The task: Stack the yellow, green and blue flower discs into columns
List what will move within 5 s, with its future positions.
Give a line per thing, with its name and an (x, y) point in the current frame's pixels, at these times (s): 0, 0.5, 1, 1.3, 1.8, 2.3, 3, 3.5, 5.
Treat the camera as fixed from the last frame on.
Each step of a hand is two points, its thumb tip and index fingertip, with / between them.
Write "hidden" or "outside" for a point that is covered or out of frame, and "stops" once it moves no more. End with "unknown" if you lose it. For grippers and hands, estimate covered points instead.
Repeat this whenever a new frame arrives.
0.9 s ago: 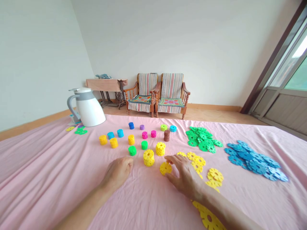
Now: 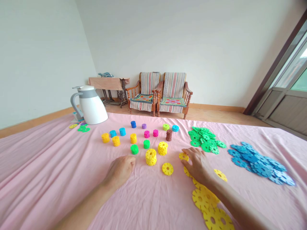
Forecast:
yellow flower disc: (184, 157) (184, 158) (181, 158) (181, 158) (178, 159) (168, 168) stops
yellow flower disc: (194, 156) (194, 156) (194, 156) (194, 156) (194, 156) (194, 156) (194, 156) (192, 156) (181, 162)
right hand: (184, 159)/(182, 152) (184, 161)/(185, 158) (185, 163)/(180, 156) (184, 164)/(178, 155) (178, 164)/(177, 157) (171, 174)/(168, 166) (195, 159)/(195, 155) (193, 158)/(194, 154) (184, 165)/(175, 157)

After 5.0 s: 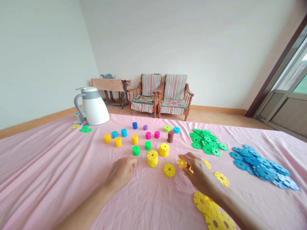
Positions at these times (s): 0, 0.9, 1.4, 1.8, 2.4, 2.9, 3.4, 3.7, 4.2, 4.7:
yellow flower disc: (182, 164) (175, 163) (169, 169) (169, 169) (169, 169) (169, 169) (169, 169) (169, 169) (169, 169) hidden
yellow flower disc: (206, 164) (206, 164) (206, 164) (206, 164) (206, 164) (203, 163) (201, 162) (196, 154) (180, 166) (171, 166)
right hand: (186, 167)/(176, 159) (176, 168)/(176, 161) (171, 175)/(170, 168) (201, 163)/(194, 158) (211, 169)/(202, 162) (210, 169)/(200, 161) (205, 163)/(195, 158) (198, 156)/(191, 150) (184, 173)/(177, 160) (176, 174)/(170, 161)

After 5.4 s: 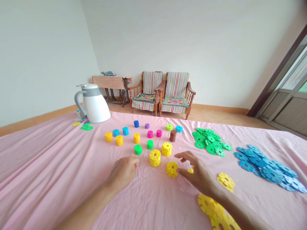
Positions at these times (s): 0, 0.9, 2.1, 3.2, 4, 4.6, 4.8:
yellow flower disc: hidden (198, 167) (193, 161) (172, 168) (169, 165) stops
right hand: (181, 168)/(176, 158) (209, 172)/(195, 164) (195, 168)/(191, 159) (177, 176)/(175, 154) (174, 172)/(172, 155) (164, 169)/(162, 164) (164, 168)/(162, 165)

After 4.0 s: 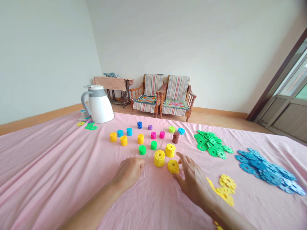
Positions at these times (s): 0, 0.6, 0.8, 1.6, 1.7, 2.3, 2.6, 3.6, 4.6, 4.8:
yellow flower disc: (195, 178) (195, 178) (195, 178) (195, 178) (195, 178) (194, 179) (195, 179) (175, 165) stops
right hand: (178, 172)/(176, 155) (169, 169)/(166, 164) (169, 168)/(166, 165) (185, 162)/(181, 157) (195, 166)/(191, 163) (202, 184)/(194, 178) (199, 184)/(195, 177) (179, 169)/(175, 161) outside/(198, 195) outside/(198, 190)

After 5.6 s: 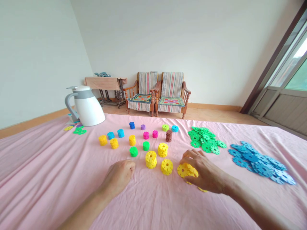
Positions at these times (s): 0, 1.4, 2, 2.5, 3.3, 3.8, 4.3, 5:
yellow flower disc: (183, 170) (172, 163) (167, 164) (167, 165) hidden hidden hidden hidden
yellow flower disc: hidden hidden hidden (195, 167) (169, 163) stops
right hand: (187, 177)/(182, 169) (175, 169)/(173, 161) (168, 170)/(168, 162) (200, 172)/(194, 164) (172, 169)/(170, 162) (169, 168)/(169, 161) (189, 167)/(187, 161) (184, 168)/(182, 164)

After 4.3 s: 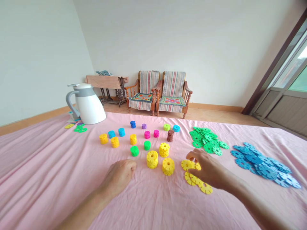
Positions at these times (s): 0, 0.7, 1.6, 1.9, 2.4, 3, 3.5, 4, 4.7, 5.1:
yellow flower disc: (187, 165) (184, 164) (169, 162) (168, 163) (168, 163) (168, 163) (168, 163) hidden hidden hidden
yellow flower disc: hidden hidden hidden hidden (199, 167) (196, 166) (187, 162) (170, 160) (168, 162) (168, 162)
right hand: (191, 167)/(188, 162) (186, 169)/(183, 165) (170, 168)/(170, 159) (170, 170)/(169, 161) (204, 167)/(199, 163) (199, 169)/(193, 165) (193, 168)/(186, 163) (173, 166)/(171, 158) (189, 157)/(186, 155) (194, 167)/(189, 163)

